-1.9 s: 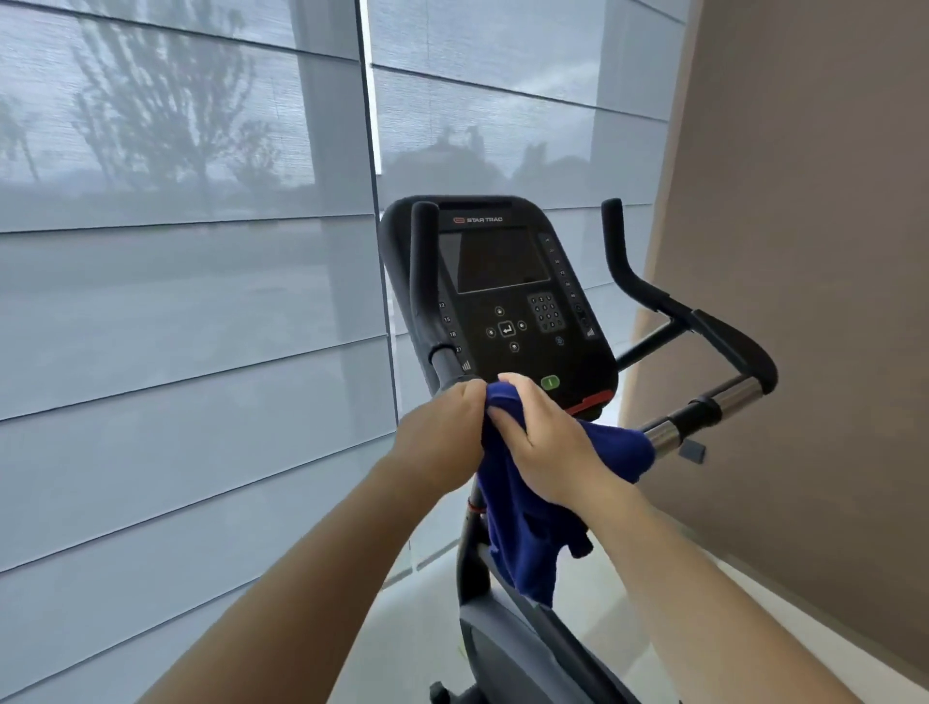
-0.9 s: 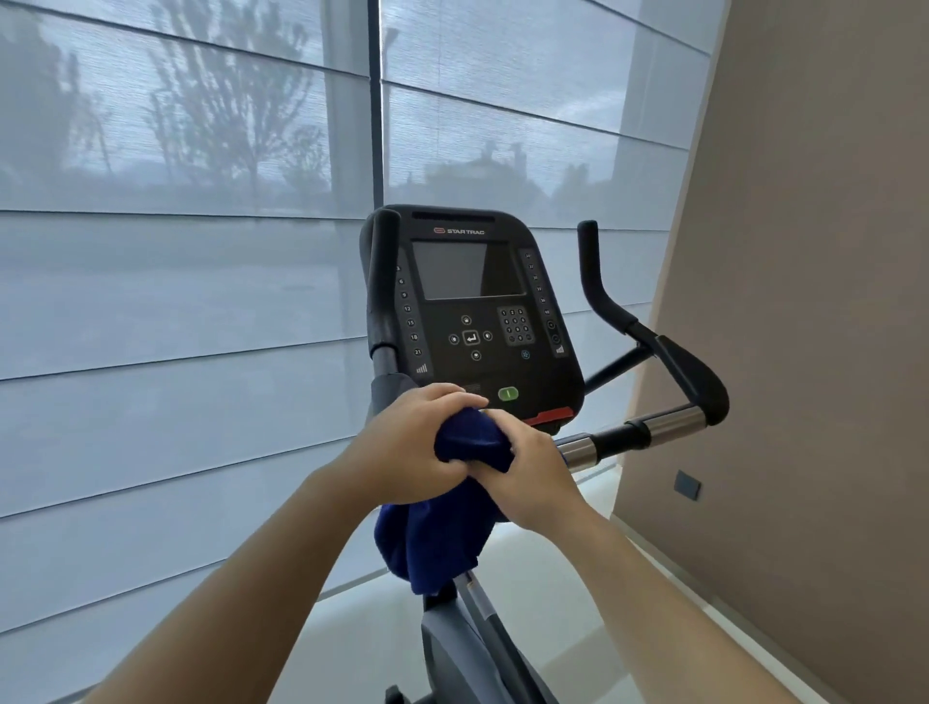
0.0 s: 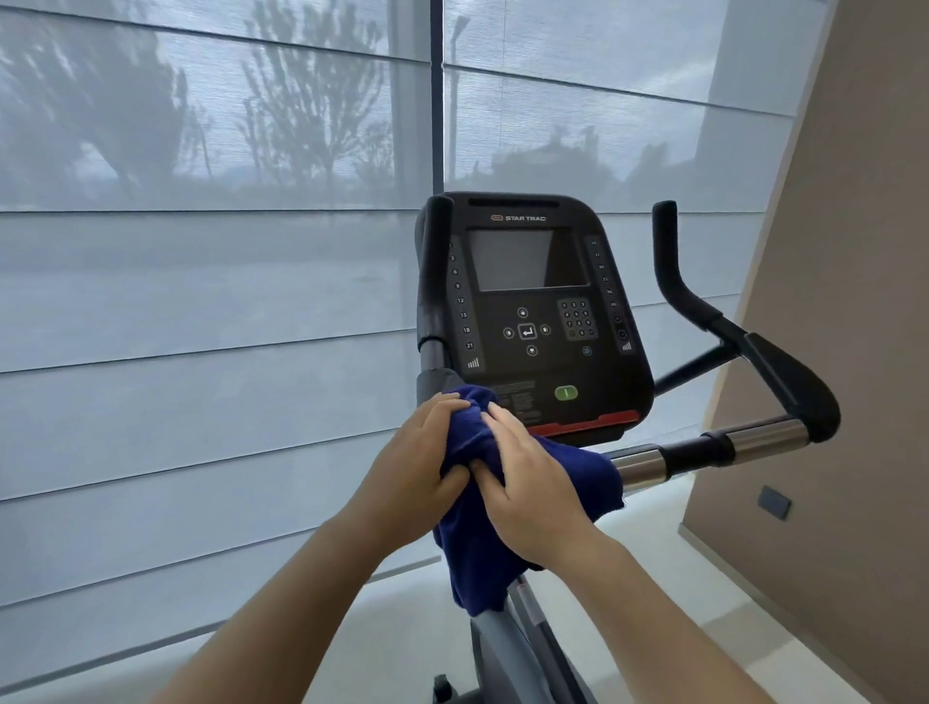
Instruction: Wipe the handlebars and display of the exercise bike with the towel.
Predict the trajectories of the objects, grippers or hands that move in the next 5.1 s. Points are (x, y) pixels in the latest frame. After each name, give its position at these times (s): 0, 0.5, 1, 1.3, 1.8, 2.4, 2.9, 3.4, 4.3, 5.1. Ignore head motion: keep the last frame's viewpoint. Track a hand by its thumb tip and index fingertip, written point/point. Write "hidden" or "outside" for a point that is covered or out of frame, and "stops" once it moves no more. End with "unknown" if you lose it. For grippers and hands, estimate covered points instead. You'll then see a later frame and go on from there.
blue towel: (476, 508) (453, 469) (456, 476) (470, 490) (467, 492) (459, 505) (439, 447) (423, 375) (449, 465) (472, 513)
left hand: (462, 462)/(475, 406) (449, 391)/(462, 352) (445, 405)/(456, 369) (457, 457)/(475, 411) (453, 430)/(473, 392) (442, 452)/(467, 412) (416, 370)/(451, 333) (414, 320)/(425, 287) (442, 455)/(464, 411) (478, 425)/(493, 401)
right hand: (473, 454)/(475, 402) (456, 393)/(453, 358) (458, 406)/(455, 391) (475, 452)/(473, 422) (470, 424)/(458, 396) (463, 448)/(455, 423) (442, 372)/(432, 344) (427, 317)/(426, 290) (471, 445)/(453, 433) (484, 422)/(486, 419)

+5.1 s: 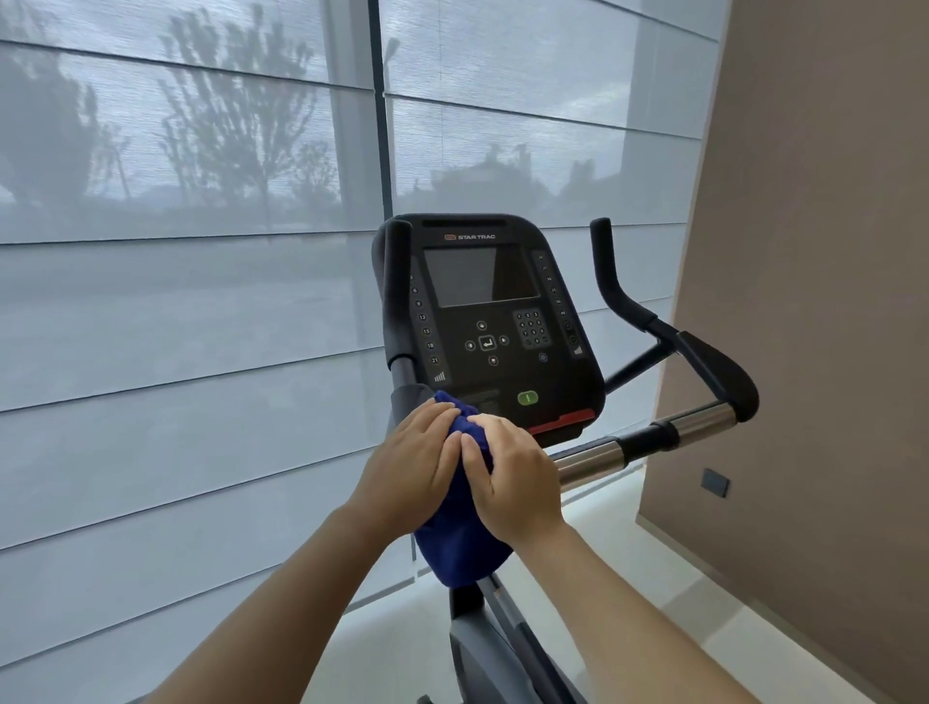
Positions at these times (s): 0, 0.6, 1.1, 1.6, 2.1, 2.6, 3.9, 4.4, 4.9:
blue towel: (459, 515) (474, 519) (439, 437) (392, 310) (388, 327) (389, 317) (400, 360) (388, 377) (378, 321)
left hand: (458, 432)/(468, 409) (481, 474)/(483, 445) (386, 321)/(396, 313) (370, 243)/(377, 219) (372, 283)/(383, 270) (377, 290)/(383, 248) (375, 330)/(390, 310) (368, 384)/(393, 344) (377, 277)/(394, 265)
right hand: (464, 429)/(464, 427) (485, 458)/(483, 453) (405, 361)/(410, 315) (414, 251)/(400, 226) (415, 291)/(394, 271) (406, 276)/(393, 247) (432, 331)/(396, 312) (388, 380)/(401, 344) (393, 277)/(387, 255)

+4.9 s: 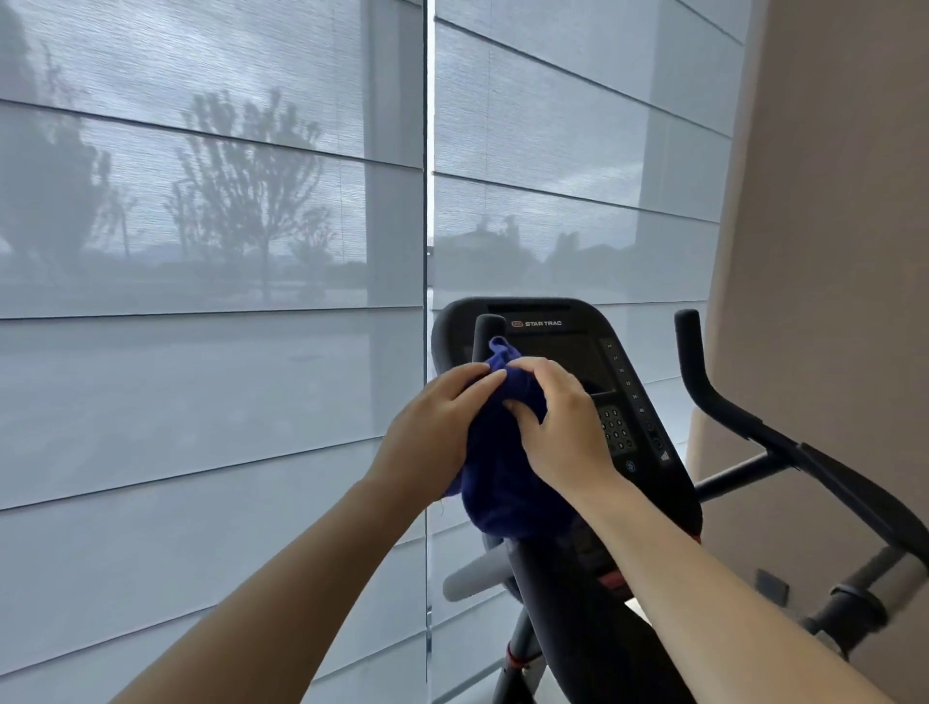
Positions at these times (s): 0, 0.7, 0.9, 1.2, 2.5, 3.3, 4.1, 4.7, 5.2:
blue towel: (499, 457) (479, 420) (480, 417) (464, 464) (574, 650) outside (866, 631) (919, 543) (923, 557)
left hand: (508, 404)/(524, 386) (462, 428)/(483, 376) (455, 387)/(479, 350) (437, 436)/(469, 405) (584, 589)/(588, 533) outside/(656, 636) (895, 673)/(849, 573) outside/(897, 503) outside/(899, 532)
right hand: (512, 396)/(505, 368) (488, 392)/(490, 353) (493, 373)/(488, 335) (479, 425)/(465, 391) (574, 565)/(558, 535) (669, 703)/(633, 645) (865, 633)/(835, 587) outside/(882, 513) outside/(891, 541)

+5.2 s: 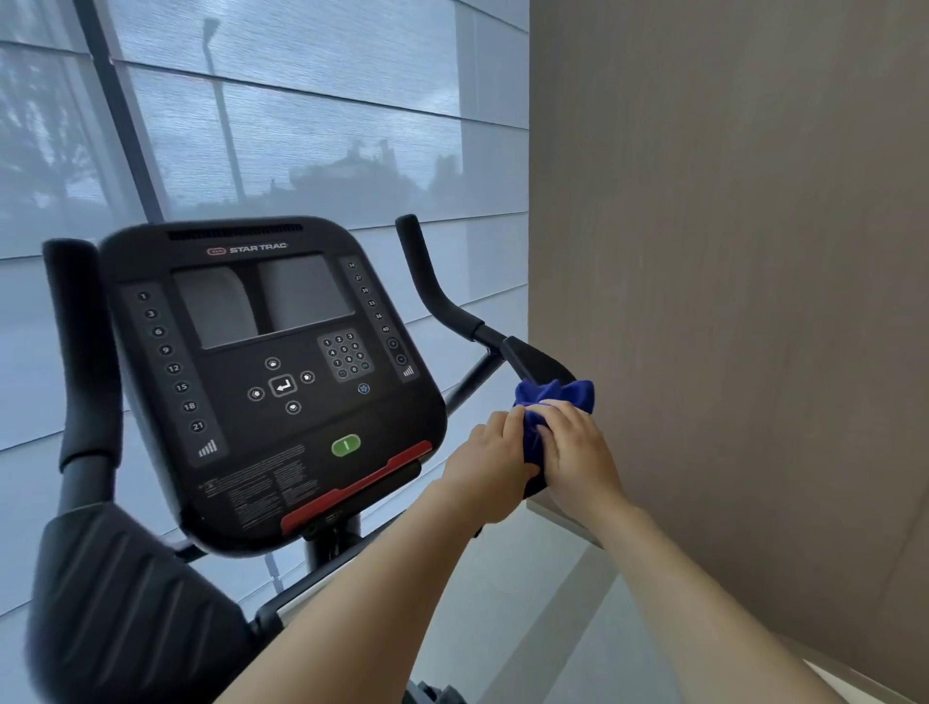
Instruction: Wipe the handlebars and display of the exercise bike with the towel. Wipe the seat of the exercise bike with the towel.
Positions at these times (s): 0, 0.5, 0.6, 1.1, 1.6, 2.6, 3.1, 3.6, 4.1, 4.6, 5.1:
blue towel: (536, 421) (453, 574) (430, 622) outside hidden outside (874, 425) (696, 381) (583, 406) (542, 377) (570, 380)
left hand: (535, 458)/(526, 403) (427, 582)/(443, 505) (410, 596)/(430, 526) outside/(604, 673) unknown
right hand: (540, 422)/(524, 413) (462, 551)/(440, 509) (450, 582)/(426, 538) outside unknown

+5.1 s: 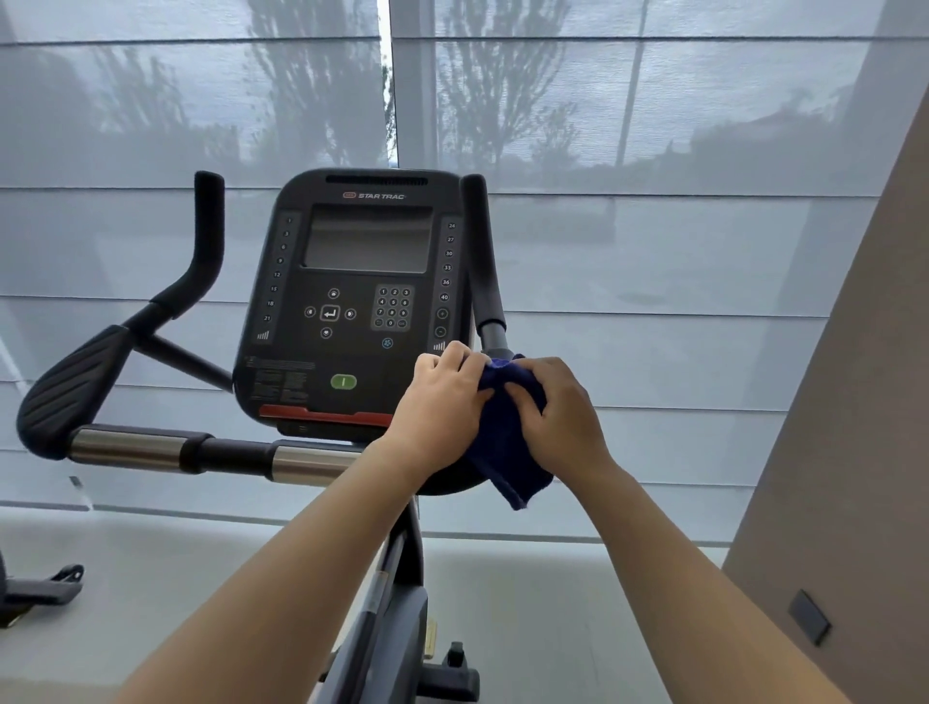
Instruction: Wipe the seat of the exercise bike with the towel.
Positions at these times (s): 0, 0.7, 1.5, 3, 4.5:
blue towel: (505, 433) outside outside outside outside
left hand: (486, 380)/(488, 358) (521, 618)/(528, 581) outside outside outside
right hand: (515, 384)/(501, 368) (571, 622)/(552, 597) outside outside outside

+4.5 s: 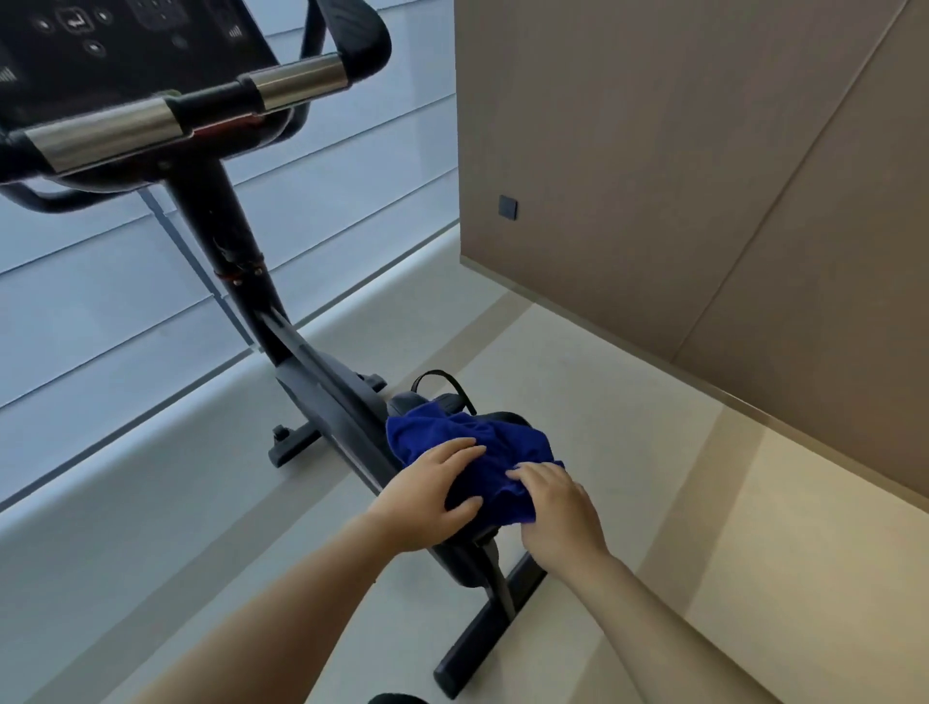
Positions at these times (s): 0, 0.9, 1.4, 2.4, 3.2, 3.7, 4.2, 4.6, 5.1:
blue towel: (486, 457) (453, 453) (450, 480) (496, 462) (428, 433) (433, 440) (456, 447) (457, 463) (457, 462)
left hand: (481, 492)/(488, 441) (426, 462)/(459, 441) (430, 491)/(466, 459) (508, 428)/(525, 407) (360, 402)/(391, 405) (394, 438)/(429, 404) (445, 402)/(476, 397) (470, 390)/(483, 400) (448, 453)/(475, 429)
right hand: (519, 509)/(505, 465) (431, 470)/(475, 449) (451, 499)/(484, 479) (526, 416)/(532, 420) (380, 434)/(412, 410) (406, 445)/(476, 435) (446, 416)/(498, 415) (464, 403)/(497, 411) (441, 468)/(492, 447)

